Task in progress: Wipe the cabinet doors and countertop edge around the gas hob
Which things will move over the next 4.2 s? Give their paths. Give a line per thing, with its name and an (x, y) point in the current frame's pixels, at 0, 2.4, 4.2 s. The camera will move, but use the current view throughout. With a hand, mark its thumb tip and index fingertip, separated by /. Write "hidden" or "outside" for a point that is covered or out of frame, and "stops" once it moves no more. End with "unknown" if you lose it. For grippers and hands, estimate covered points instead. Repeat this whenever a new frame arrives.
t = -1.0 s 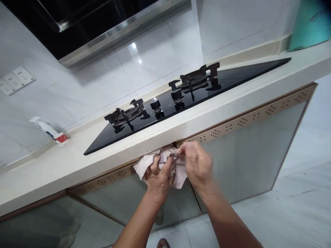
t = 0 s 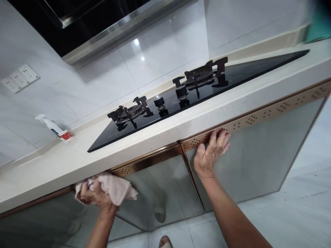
pale pink cleaning cloth: (110, 189) (124, 196) (137, 180)
left hand: (113, 181)/(103, 177) (115, 192)/(110, 188) (146, 175)/(135, 169)

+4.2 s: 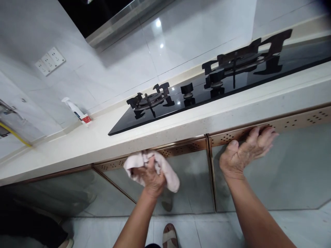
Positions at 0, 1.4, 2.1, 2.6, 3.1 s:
pale pink cleaning cloth: (151, 167) (167, 179) (146, 172) (135, 168) (156, 160)
left hand: (161, 164)/(150, 157) (169, 179)/(163, 169) (172, 179)/(168, 171) unknown
right hand: (234, 143)/(259, 128) (173, 174)/(174, 180) unknown

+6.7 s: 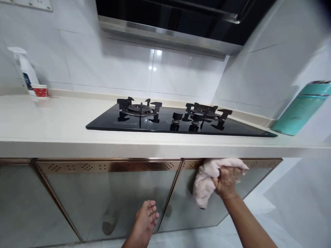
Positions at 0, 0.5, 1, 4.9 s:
pale pink cleaning cloth: (213, 176) (256, 178) hidden (168, 158)
left hand: (149, 201)/(153, 203) (159, 204)/(161, 206) (158, 201)/(159, 202) (178, 159)/(170, 139)
right hand: (213, 173)/(215, 169) (282, 167)/(268, 159) unknown

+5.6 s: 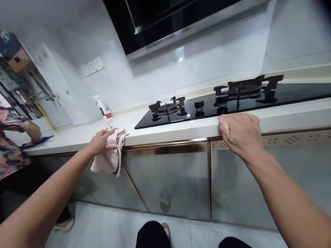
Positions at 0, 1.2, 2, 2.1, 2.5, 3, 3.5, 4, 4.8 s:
pale pink cleaning cloth: (110, 152) (130, 152) (178, 145) (194, 146) (191, 142) (130, 152) (105, 157) (175, 150) (135, 152)
left hand: (117, 145)/(115, 131) (136, 148)/(131, 133) (185, 143)/(180, 126) (206, 139)/(202, 123) (198, 140)/(196, 124) (137, 147)/(133, 131) (111, 148)/(106, 137) (189, 140)/(176, 126) (139, 140)/(135, 132)

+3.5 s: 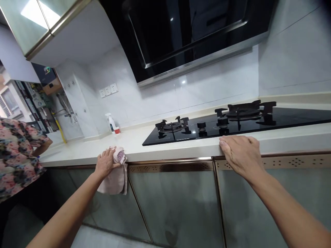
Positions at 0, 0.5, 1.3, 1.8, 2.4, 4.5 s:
pale pink cleaning cloth: (114, 172) (182, 168) (143, 169) (117, 172) (195, 167) hidden
left hand: (120, 163)/(116, 152) (194, 158)/(181, 144) (147, 156)/(143, 148) (117, 153)/(115, 152) (212, 149)/(196, 143) (174, 150)/(171, 146)
right hand: (222, 144)/(219, 141) (223, 144)/(220, 142) (228, 147)/(224, 143) (223, 143)/(223, 142) (224, 142)/(221, 142) unknown

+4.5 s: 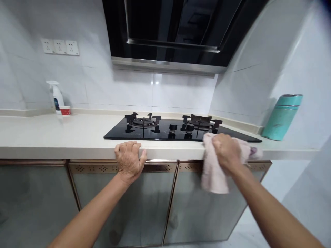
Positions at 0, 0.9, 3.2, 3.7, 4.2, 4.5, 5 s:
pale pink cleaning cloth: hidden (224, 163) hidden (167, 170) (227, 166) (257, 173) (251, 173)

